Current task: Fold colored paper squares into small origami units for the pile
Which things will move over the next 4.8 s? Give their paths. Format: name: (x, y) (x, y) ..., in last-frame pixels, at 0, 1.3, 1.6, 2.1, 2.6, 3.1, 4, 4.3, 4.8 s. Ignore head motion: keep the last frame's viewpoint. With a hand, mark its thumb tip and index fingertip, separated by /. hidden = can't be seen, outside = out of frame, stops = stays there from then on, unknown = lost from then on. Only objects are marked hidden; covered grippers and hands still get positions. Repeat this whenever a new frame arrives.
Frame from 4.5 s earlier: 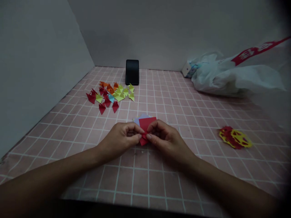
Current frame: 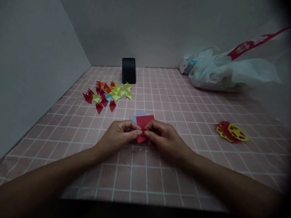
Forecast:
small folded red paper piece: (142, 136) (140, 131) (142, 136) (139, 127) (141, 127) (144, 127) stops
left hand: (143, 132)/(142, 136) (141, 127)/(138, 131) (144, 132)/(142, 135) (140, 124)/(136, 127) (144, 127)/(138, 128) (146, 131)/(142, 129) stops
right hand: (144, 133)/(146, 137) (147, 130)/(145, 134) (144, 132)/(145, 138) (142, 135)/(137, 137) (147, 131)/(147, 138) (149, 129)/(150, 134) (147, 131)/(148, 134) (146, 131)/(148, 134) (147, 129)/(151, 134)

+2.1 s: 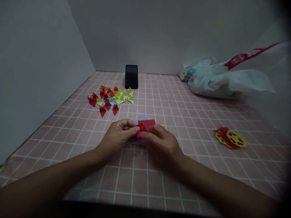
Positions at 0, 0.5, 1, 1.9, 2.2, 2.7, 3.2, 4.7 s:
left hand: (143, 128)/(138, 130) (146, 131)/(141, 132) (148, 135)/(145, 132) (148, 135)/(144, 133) (148, 136)/(145, 133) (148, 137)/(145, 132) (148, 136)/(146, 134) (146, 134)/(141, 132)
right hand: (144, 139)/(139, 141) (149, 134)/(149, 141) (151, 132)/(152, 138) (149, 134)/(150, 138) (148, 134)/(150, 138) (149, 133)/(153, 137) (148, 134)/(152, 139) (145, 133)/(150, 138)

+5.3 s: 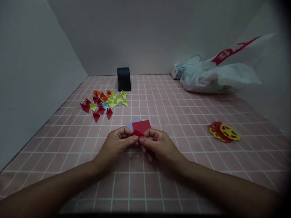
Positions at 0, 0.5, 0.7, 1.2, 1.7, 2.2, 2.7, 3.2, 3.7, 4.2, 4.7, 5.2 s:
left hand: (140, 137)/(135, 138) (140, 138)/(135, 138) (141, 139)/(138, 139) (140, 139)/(138, 139) (138, 139)/(138, 138) (140, 140)/(139, 139) (140, 139)/(139, 139) (140, 138)/(137, 140) (140, 138)/(135, 140) (139, 138)/(138, 139) (138, 137)/(136, 128) (139, 137)/(136, 136)

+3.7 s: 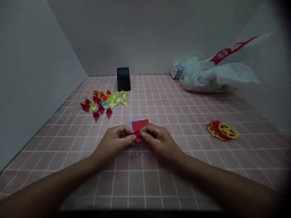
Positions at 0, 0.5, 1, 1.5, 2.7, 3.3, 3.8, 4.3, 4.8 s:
left hand: (139, 137)/(135, 139) (139, 137)/(137, 137) (137, 135)/(135, 127) (138, 135)/(135, 135) (139, 137)/(135, 140) stops
right hand: (141, 134)/(143, 140) (139, 139)/(141, 142) (137, 138)/(142, 141) (138, 134)/(141, 143) (138, 134)/(141, 145) (137, 137)/(141, 145) (137, 138)/(141, 145) (137, 137)/(140, 147) (137, 138)/(139, 147)

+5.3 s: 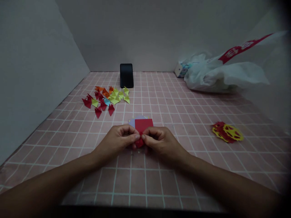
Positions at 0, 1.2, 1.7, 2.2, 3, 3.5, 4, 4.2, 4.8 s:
small folded red paper piece: (140, 140) (141, 141) (143, 141) (144, 139) (140, 134) (140, 133) (141, 135) (142, 134) (141, 138)
left hand: (141, 137)/(139, 140) (143, 143)/(139, 139) (144, 142)/(140, 143) (144, 138)/(140, 142) (139, 130)/(136, 139) (138, 133)/(137, 140) (140, 134)/(139, 141) (141, 136)/(140, 139) (137, 136)/(138, 139)
right hand: (143, 139)/(144, 146) (139, 136)/(145, 145) (141, 133)/(148, 144) (143, 130)/(148, 141) (142, 134)/(145, 139) (141, 133)/(142, 140) (140, 136)/(145, 143) (140, 136)/(146, 142) (143, 134)/(144, 138)

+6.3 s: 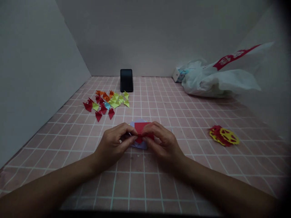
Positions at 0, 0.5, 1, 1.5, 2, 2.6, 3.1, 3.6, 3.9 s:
right hand: (146, 137)/(142, 139) (144, 136)/(145, 139) (143, 136)/(143, 140) (144, 137)/(147, 144) (144, 134)/(146, 143) (144, 139)/(144, 141) (142, 138)/(140, 141) stops

